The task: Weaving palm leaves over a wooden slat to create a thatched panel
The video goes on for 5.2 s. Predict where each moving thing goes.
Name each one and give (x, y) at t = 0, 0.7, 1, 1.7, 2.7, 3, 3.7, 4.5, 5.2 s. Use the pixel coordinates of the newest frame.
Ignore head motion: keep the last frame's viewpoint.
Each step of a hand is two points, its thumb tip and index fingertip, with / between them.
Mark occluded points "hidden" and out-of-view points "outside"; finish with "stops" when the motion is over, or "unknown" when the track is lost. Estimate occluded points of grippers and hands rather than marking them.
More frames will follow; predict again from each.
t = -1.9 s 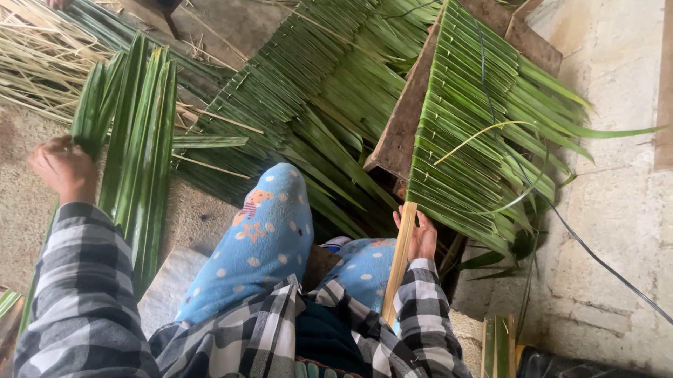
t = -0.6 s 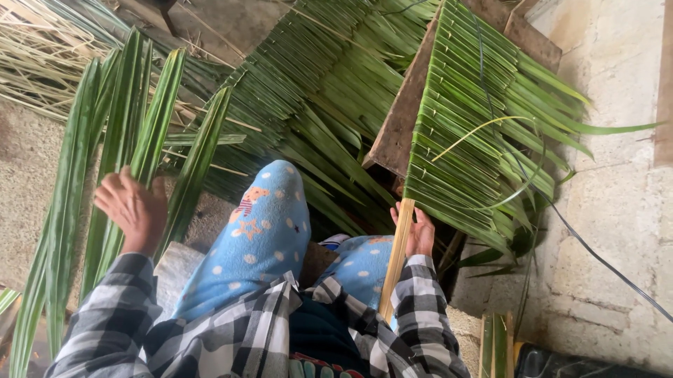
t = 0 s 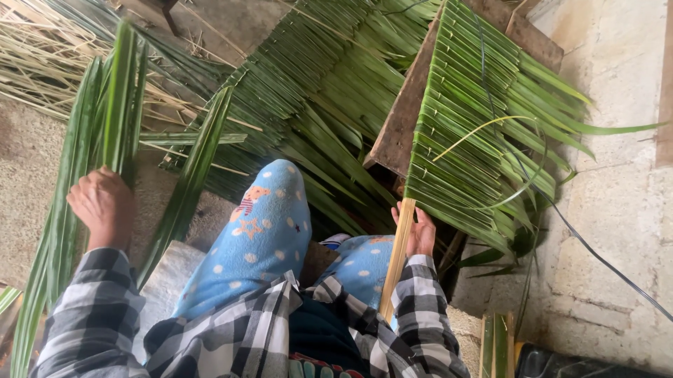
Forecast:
long palm leaf with yellowish tip: hidden hidden hidden hidden hidden hidden hidden (152, 106) (251, 183)
bunch of green palm leaves: (119, 152) (147, 152) (154, 145) (145, 138) (147, 80) (169, 114) (169, 123) (141, 167) (141, 167)
left hand: (105, 167)/(113, 190) (147, 170)/(135, 168) (157, 161)/(137, 169) (162, 154)/(129, 149) (147, 93)/(120, 58) (178, 133)/(152, 121) (154, 116)/(155, 128) (166, 122)/(139, 102) (264, 197)/(241, 159)
right hand: (421, 211)/(413, 201) (422, 211)/(418, 202) (422, 209)/(418, 200) (422, 210)/(417, 199) (424, 209)/(419, 199) (423, 209)/(417, 198) (424, 209)/(418, 199) (440, 237)/(435, 229) (276, 165)/(277, 160)

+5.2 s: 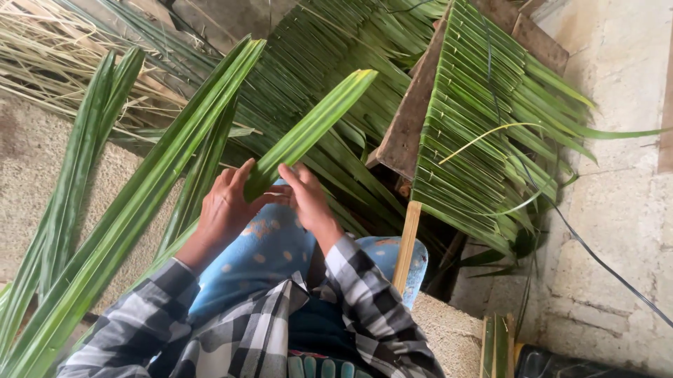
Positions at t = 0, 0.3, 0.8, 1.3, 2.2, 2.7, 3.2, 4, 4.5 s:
long palm leaf with yellowish tip: (258, 184) (246, 200) (252, 205) (366, 176) (316, 211) (301, 214) (249, 171) (283, 181) (287, 181)
long green palm leaf: (71, 178) (71, 178) (71, 178) (71, 178) (74, 143) (43, 131) outside (312, 164) (318, 163)
left hand: (271, 198)/(249, 159) (139, 143)/(111, 138) (109, 170)/(58, 160) (100, 173)/(52, 169) (89, 163)/(66, 172) (47, 146)/(53, 145) (80, 11)/(68, 5) (277, 175)/(287, 149) (282, 177)/(293, 153)
right hand: (283, 166)/(284, 160) (281, 169)/(277, 170) (287, 174)/(273, 161) (532, 84)/(521, 64) (437, 127)/(417, 117) (408, 130)/(388, 122) (414, 111)/(399, 106) (304, 172)/(300, 169) (303, 176)/(294, 179)

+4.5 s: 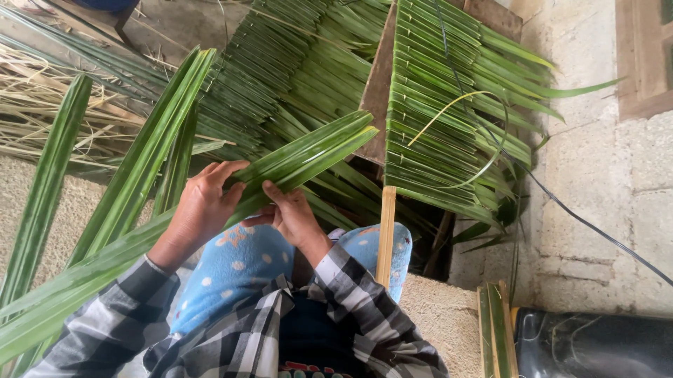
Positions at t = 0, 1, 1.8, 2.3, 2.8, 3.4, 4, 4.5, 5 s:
long palm leaf with yellowish tip: (250, 191) (251, 205) (314, 183) (309, 181) (310, 166) (316, 174) stops
long green palm leaf: (254, 172) (260, 186) (321, 174) (316, 171) (317, 155) (324, 164) stops
left hand: (243, 188)/(250, 162) (242, 198)/(253, 175) (398, 190)/(408, 182) (386, 178)/(393, 170) (391, 165)/(396, 160) (392, 193)/(396, 169) (392, 191)/(398, 169) (395, 188)/(396, 171) (364, 175)/(360, 179)
right hand: (267, 183)/(259, 188) (272, 197)/(258, 189) (406, 193)/(405, 202) (401, 190)/(402, 197) (406, 182)/(408, 189) (401, 178)/(405, 191) (408, 179)/(405, 188) (399, 177)/(399, 190) (403, 175)/(400, 186)

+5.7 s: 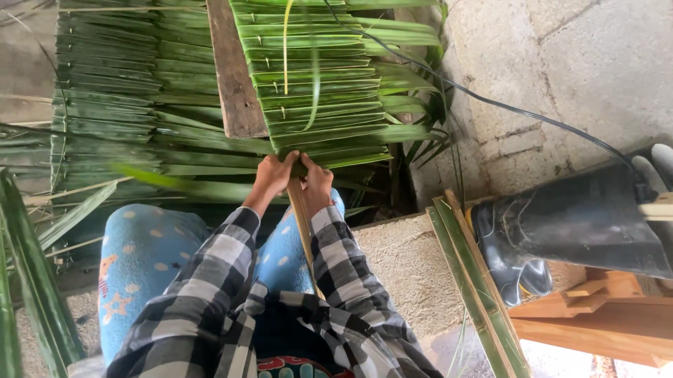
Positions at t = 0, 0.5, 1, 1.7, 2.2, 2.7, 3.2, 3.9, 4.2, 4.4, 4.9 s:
long palm leaf with yellowish tip: (316, 161) (352, 160) (338, 162) (335, 162) (336, 162) (334, 159) (332, 158) (332, 154) (333, 153) (334, 154) (340, 154)
long green palm leaf: (316, 152) (352, 152) (337, 154) (334, 154) (334, 153) (332, 150) (331, 150) (331, 147) (332, 146) (334, 147) (340, 146)
left hand: (302, 155)/(286, 172) (301, 148)/(293, 160) (305, 148)/(298, 161) (306, 147)/(299, 159) (300, 143)/(294, 149) (300, 145)/(292, 157) (275, 133)/(287, 157) (274, 143)/(284, 166) (287, 142)/(286, 158) (287, 141)/(284, 155) (282, 131)/(258, 131)
right hand: (307, 155)/(309, 166) (338, 157)/(329, 181) (368, 137)/(356, 152) (357, 148)/(357, 157) (355, 154)/(355, 164) (354, 146)/(358, 159) (357, 148)/(360, 160) (358, 135)/(364, 152) (353, 131)/(359, 147) (351, 135)/(352, 151) (309, 141)/(313, 154)

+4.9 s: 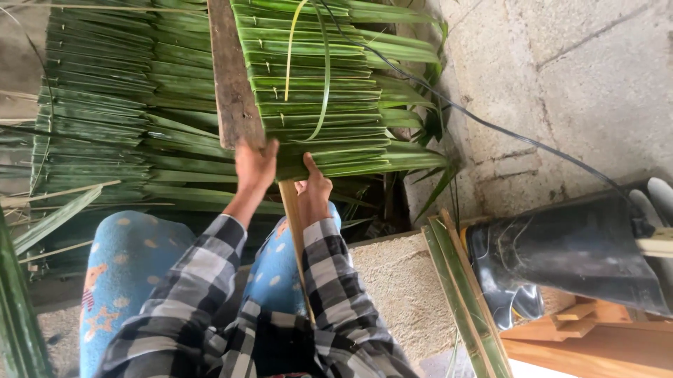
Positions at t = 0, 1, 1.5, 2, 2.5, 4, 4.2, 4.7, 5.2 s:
thin yellow-green stitching strip: (318, 11) (300, 79) (306, 104) (310, 103) (288, 86) (298, 133) (302, 135) (308, 134) (307, 133)
left hand: (280, 140)/(255, 139) (284, 133)/(280, 133) (290, 142)/(284, 143) (290, 146)/(283, 149) (288, 146)/(285, 151) (259, 175)/(266, 167) (278, 177)/(278, 175) (291, 179)/(290, 177) (295, 180)/(292, 177)

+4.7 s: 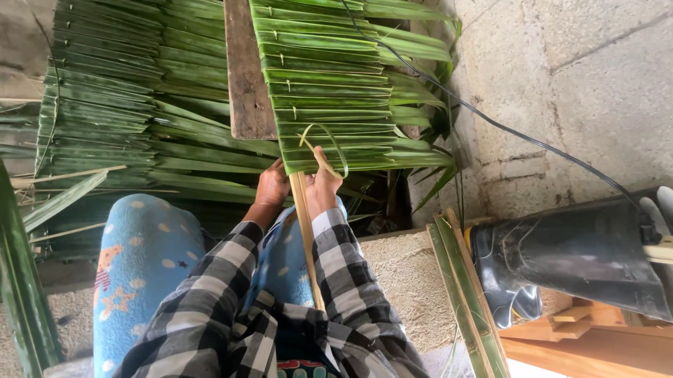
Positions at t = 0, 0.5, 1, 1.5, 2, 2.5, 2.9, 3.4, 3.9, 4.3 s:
thatched palm panel on wooden slat: (326, 80) (324, 80) (323, 82) (320, 74) (318, 67) (331, 73) (329, 74) (327, 75) stops
thin yellow-green stitching strip: (320, 126) (318, 125) (318, 127) (321, 127) (286, 116) (325, 70) (330, 56) (330, 76) (329, 67) (329, 67)
left hand: (298, 171)/(297, 168) (302, 171)/(299, 169) (301, 172)/(297, 171) (306, 158)/(301, 160) (323, 128)/(330, 118) (300, 48)/(298, 62) (320, 104)/(310, 105) (299, 116)/(309, 109) (324, 158)/(333, 158) (328, 169)/(334, 173)
right hand: (317, 149)/(326, 158) (312, 145)/(326, 154) (313, 149)/(328, 159) (313, 152)/(321, 160) (317, 148)/(319, 159) (324, 153)/(325, 166) (318, 154)/(327, 166) (316, 152)/(324, 163) (298, 171)/(316, 166) (305, 157)/(326, 167)

